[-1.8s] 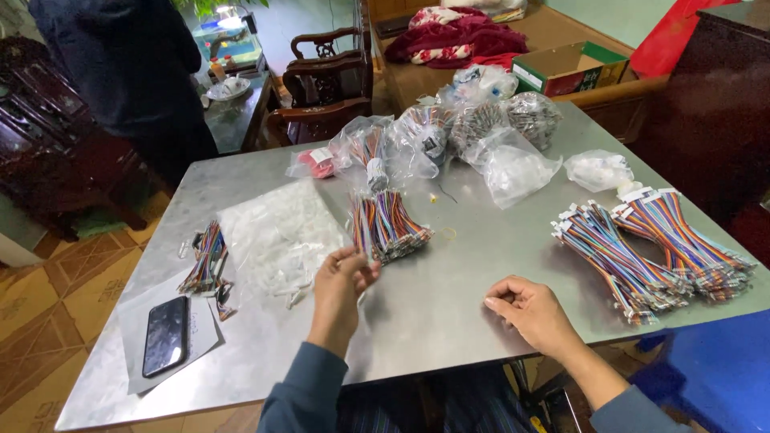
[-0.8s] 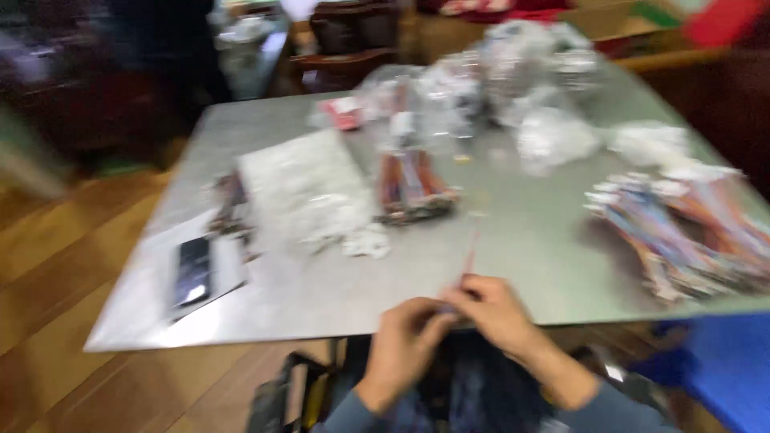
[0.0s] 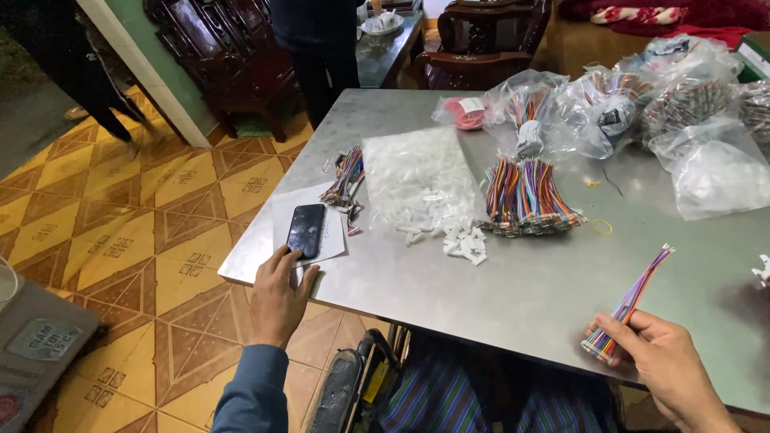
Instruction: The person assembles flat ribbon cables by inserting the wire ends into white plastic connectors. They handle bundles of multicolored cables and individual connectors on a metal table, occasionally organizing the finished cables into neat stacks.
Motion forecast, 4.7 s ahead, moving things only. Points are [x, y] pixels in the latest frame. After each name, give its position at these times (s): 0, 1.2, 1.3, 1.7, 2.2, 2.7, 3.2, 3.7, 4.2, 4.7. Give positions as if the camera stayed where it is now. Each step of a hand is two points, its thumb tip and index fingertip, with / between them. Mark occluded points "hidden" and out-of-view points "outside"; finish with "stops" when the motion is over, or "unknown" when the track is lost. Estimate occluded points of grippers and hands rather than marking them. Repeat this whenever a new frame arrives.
multicolored ribbon cable: [628, 302] [599, 286] [583, 288] [552, 285] [554, 288] [576, 300] [577, 304] [578, 307] [593, 326] [594, 343]
left hand: [317, 268]/[298, 251] [500, 330]/[493, 301] [548, 346]/[543, 330] [548, 333]/[546, 339] [543, 327]/[538, 337] [548, 337]/[552, 347] [547, 339]/[549, 351] [551, 341]/[546, 354] [559, 361]/[556, 373] [557, 368]/[552, 371]
right hand: [600, 318]/[591, 329] [568, 306]/[561, 311] [552, 313]/[550, 319] [557, 312]/[554, 332] [546, 323]/[551, 333] [540, 326]/[548, 332] [540, 330]/[555, 342] [547, 321]/[566, 339] [579, 305]/[596, 316] [592, 302]/[610, 314]

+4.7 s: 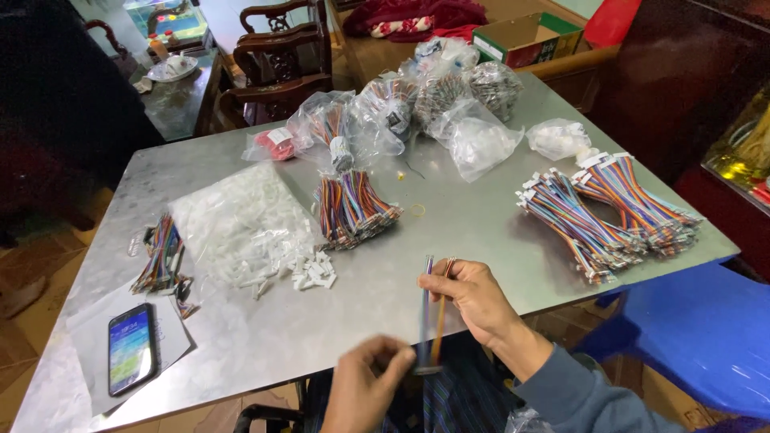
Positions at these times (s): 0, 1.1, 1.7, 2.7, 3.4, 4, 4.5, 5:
multicolored ribbon cable: [432, 315] [428, 337] [437, 321] [422, 318] [419, 316] [417, 316] [418, 314] [443, 331]
left hand: [414, 352]/[412, 356] [387, 307]/[380, 326] [331, 283]/[328, 278] [374, 300]/[382, 286] [377, 301]/[383, 289] [377, 302]/[384, 289] [377, 302]/[384, 289] [384, 309]/[389, 293]
right hand: [419, 281]/[434, 285] [392, 314]/[406, 325] [400, 299]/[408, 305] [395, 306]/[402, 317] [392, 308]/[397, 319] [393, 309]/[395, 319] [394, 309]/[405, 321] [401, 312]/[425, 320]

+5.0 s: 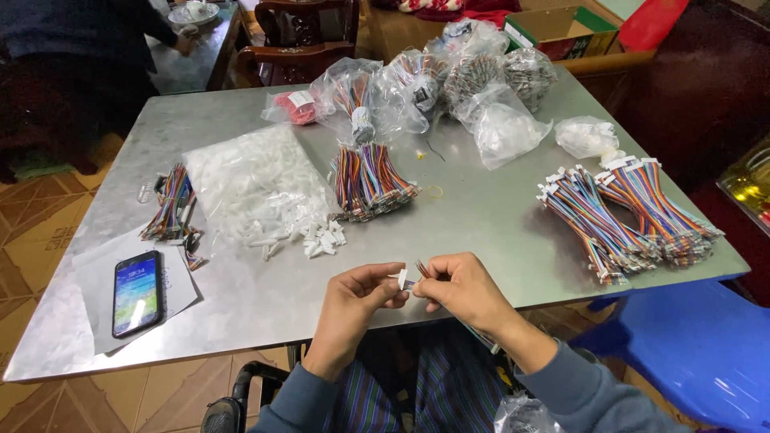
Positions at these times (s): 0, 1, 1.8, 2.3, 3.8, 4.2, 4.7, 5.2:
multicolored ribbon cable: [455, 310] [449, 305] [440, 299] [437, 301] [409, 266] [418, 288] [435, 306] [423, 343]
white plastic connector: [402, 279] [399, 277] [399, 278] [397, 274] [402, 206] [415, 229] [422, 248] [411, 285]
left hand: [399, 282]/[405, 268] [399, 281]/[402, 270] [396, 282]/[403, 270] [393, 273]/[404, 277] [418, 311]/[413, 319] [421, 341]/[410, 346] [411, 328]/[389, 295] [414, 286]/[412, 289]
right hand: [414, 287]/[438, 297] [408, 280]/[424, 296] [407, 283]/[413, 299] [405, 282]/[410, 296] [409, 304]/[413, 312] [423, 280]/[423, 286] [428, 269]/[436, 280] [409, 296]/[422, 310]

